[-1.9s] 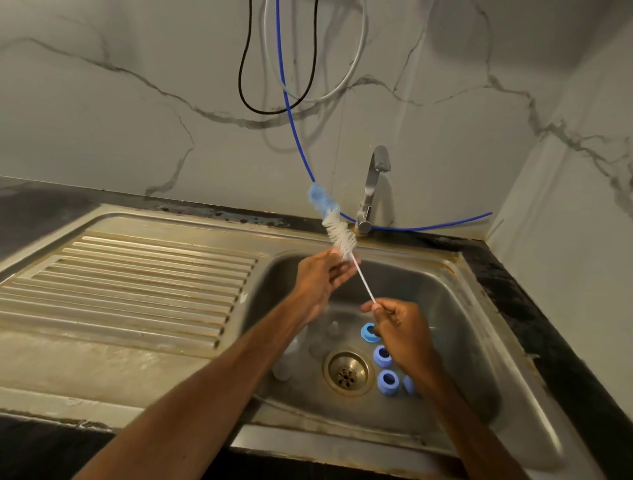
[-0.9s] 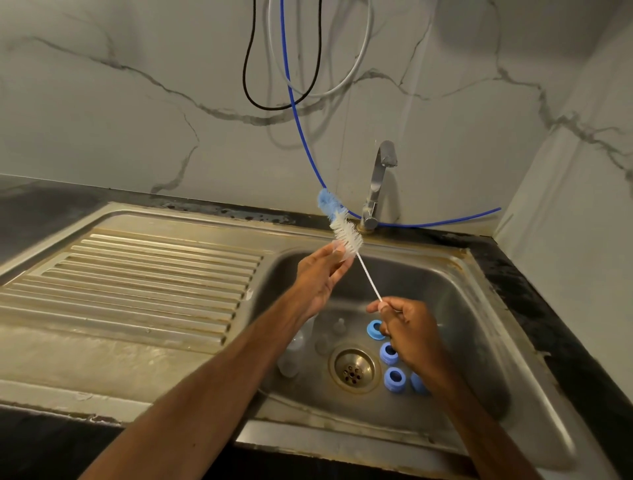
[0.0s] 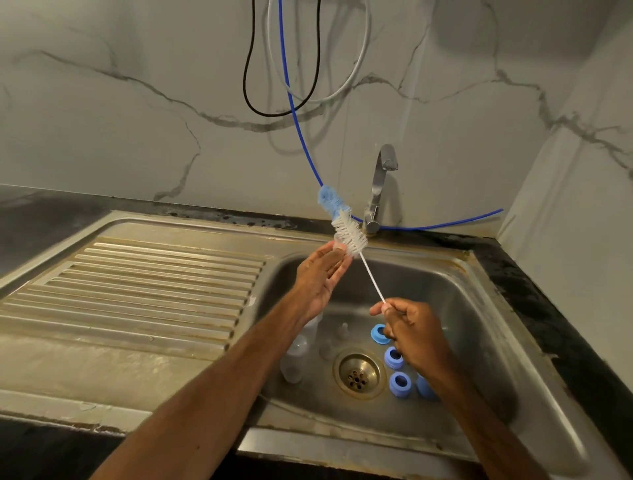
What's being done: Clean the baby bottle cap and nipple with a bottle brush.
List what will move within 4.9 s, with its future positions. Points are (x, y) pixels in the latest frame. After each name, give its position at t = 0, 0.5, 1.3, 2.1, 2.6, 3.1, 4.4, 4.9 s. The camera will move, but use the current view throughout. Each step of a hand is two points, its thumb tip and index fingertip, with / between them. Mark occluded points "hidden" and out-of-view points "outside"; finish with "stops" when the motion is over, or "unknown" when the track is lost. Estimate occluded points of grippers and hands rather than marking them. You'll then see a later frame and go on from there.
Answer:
left hand: (343, 249)/(340, 244) (343, 249)/(344, 247) (341, 246)/(342, 245) (338, 251)/(336, 248) (340, 252)/(340, 248) (349, 251)/(349, 251) (337, 251)/(342, 252) (351, 254)/(355, 257)

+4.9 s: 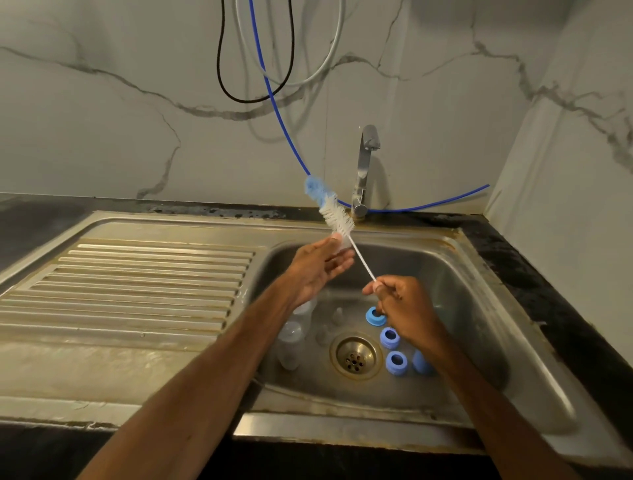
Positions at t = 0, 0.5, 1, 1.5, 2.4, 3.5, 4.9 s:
bottle brush with white bristles and blue sponge tip: (350, 238) (354, 235) (352, 239) (349, 242) (349, 247) (364, 236) (341, 269)
clear bottle nipple: (341, 242) (342, 267) (337, 317) (331, 362) hidden hidden (318, 358)
periwinkle bottle screw ring: (397, 362) (397, 362) (397, 362) (397, 362) (397, 362) (398, 367) (302, 238)
left hand: (338, 238)/(343, 241) (345, 261)/(347, 258) (331, 354)/(334, 324) (323, 351)/(332, 315) (322, 360)/(336, 336) (393, 368)/(389, 356) (306, 231)/(313, 235)
right hand: (381, 287)/(365, 295) (386, 283)/(372, 289) (387, 285)/(372, 293) (385, 287)/(371, 294) (386, 289)/(372, 297) (396, 282)/(382, 288) (377, 301)/(382, 327)

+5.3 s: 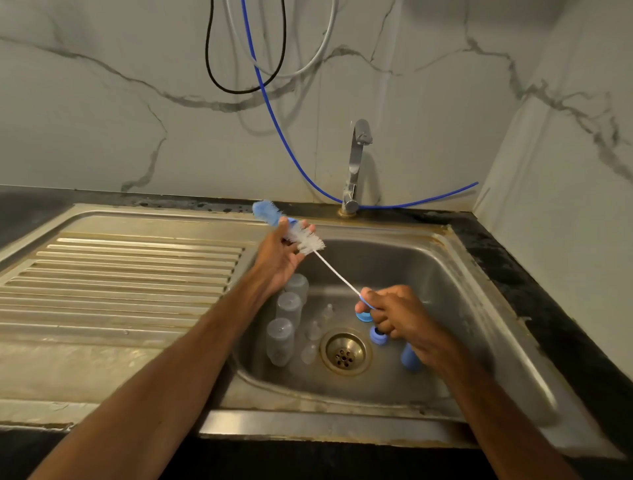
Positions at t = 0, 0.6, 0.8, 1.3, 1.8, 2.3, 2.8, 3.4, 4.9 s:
bottle brush with white bristles and blue sponge tip: (316, 252) (304, 257) (311, 259) (314, 258) (327, 254) (318, 261) (336, 272) (346, 282) (347, 284)
periwinkle bottle screw ring: (290, 229) (276, 231) (269, 232) (279, 228) (302, 227) (257, 228) (295, 233) (273, 233) (286, 230)
left hand: (288, 220)/(300, 225) (272, 219)/(284, 225) (261, 219)/(272, 224) (269, 216)/(285, 223) (298, 217)/(311, 224) (243, 214)/(258, 222) (291, 221)/(307, 229) (267, 218)/(282, 228) (276, 216)/(299, 226)
right hand: (364, 289)/(361, 310) (348, 294)/(345, 314) (362, 296)/(362, 314) (358, 293)/(357, 312) (372, 293)/(368, 315) (372, 293)/(373, 314) (382, 305)/(381, 333) (378, 305)/(382, 330) (371, 301)/(373, 328)

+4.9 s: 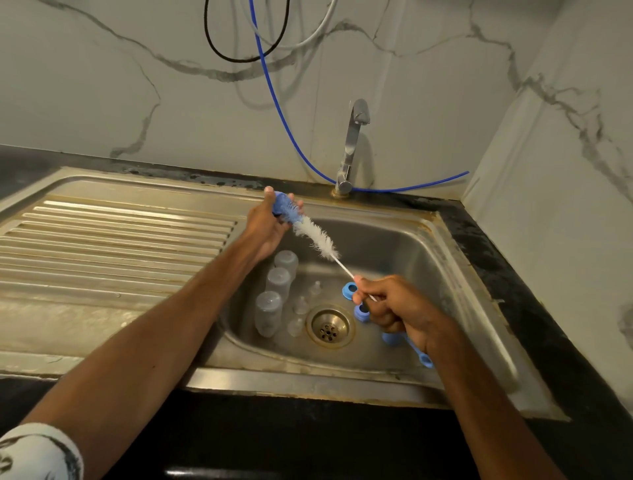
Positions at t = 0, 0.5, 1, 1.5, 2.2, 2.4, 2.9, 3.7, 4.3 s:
bottle brush with white bristles and blue sponge tip: (336, 259) (342, 243) (341, 228) (338, 222) (337, 222) (335, 229) (334, 221) (351, 214) (345, 221)
periwinkle bottle screw ring: (280, 204) (274, 209) (310, 203) (311, 204) (321, 214) (312, 210) (316, 210) (335, 213) (325, 216)
left hand: (270, 191)/(293, 202) (275, 193)/(284, 203) (305, 198)/(313, 198) (304, 192)/(318, 199) (324, 208)/(328, 211) (316, 204)/(320, 206) (317, 203)/(322, 206) (327, 206)/(337, 209) (321, 213)/(328, 213)
right hand: (358, 277)/(358, 302) (372, 285)/(356, 293) (366, 270)/(347, 278) (359, 264)/(347, 278) (357, 265)/(345, 280) (357, 272)/(346, 285) (355, 264)/(344, 278) (365, 261)/(354, 272) (362, 266)/(349, 277)

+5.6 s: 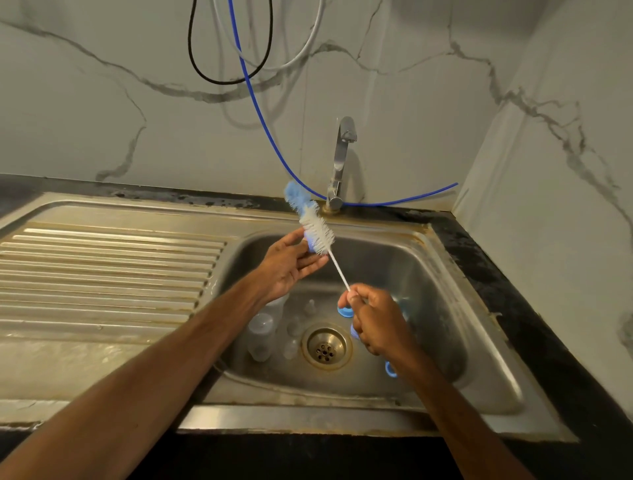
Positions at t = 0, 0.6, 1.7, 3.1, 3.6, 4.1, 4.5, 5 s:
bottle brush with white bristles and blue sponge tip: (329, 252) (327, 246) (318, 256) (322, 258) (326, 245) (333, 253) (351, 250) (351, 245)
periwinkle bottle screw ring: (311, 241) (297, 254) (301, 255) (300, 249) (313, 250) (307, 247) (313, 269) (333, 281)
left hand: (310, 244)/(314, 232) (298, 255)/(301, 251) (304, 252)/(304, 253) (301, 248)/(299, 247) (310, 248)/(312, 242) (298, 240)/(280, 210) (305, 272)/(322, 270) (340, 288)/(345, 283)
right hand: (354, 293)/(342, 308) (354, 291)/(343, 305) (349, 298)/(338, 312) (351, 300)/(341, 314) (350, 287)/(339, 301) (358, 294)/(347, 309) (379, 292)/(365, 302) (379, 285)/(369, 295)

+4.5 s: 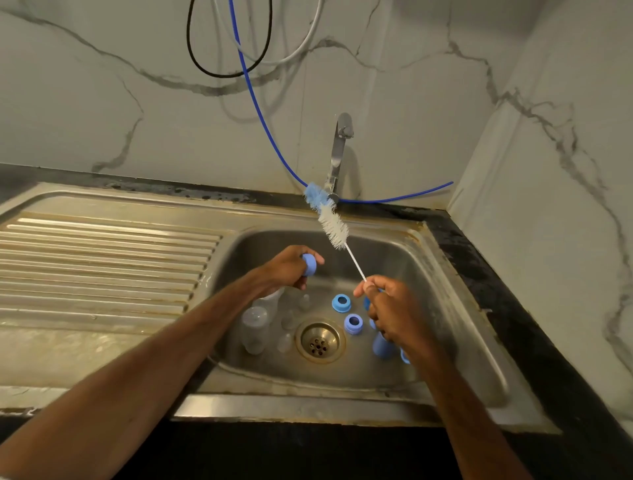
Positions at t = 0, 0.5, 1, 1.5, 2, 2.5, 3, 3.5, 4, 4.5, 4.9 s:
bottle brush with white bristles and blue sponge tip: (346, 245) (346, 240) (359, 243) (358, 241) (363, 240) (355, 233) (333, 254) (327, 269) (310, 257) (315, 256) (307, 259)
periwinkle bottle screw ring: (309, 264) (328, 276) (371, 348) (364, 350) (358, 351) stops
periwinkle bottle cap: (373, 323) (373, 323) (373, 323) (373, 323) (364, 307) (352, 288) (265, 220) (268, 224) (254, 224) stops
left hand: (301, 267)/(318, 265) (335, 283)/(340, 278) (369, 358)/(373, 336) (366, 362)/(364, 333) (388, 344)/(391, 319) (355, 287)/(352, 278) (253, 210)/(269, 217) (261, 211)/(275, 222) (245, 212)/(262, 221) stops
right hand: (373, 287)/(359, 297) (373, 280)/(363, 290) (388, 282)/(377, 289) (388, 281)/(378, 288) (389, 277)/(380, 286) (385, 277)/(375, 287) (368, 291)/(359, 303) (368, 301)/(365, 318) (366, 294)/(371, 297) (367, 289)/(373, 299) (365, 294)/(369, 293)

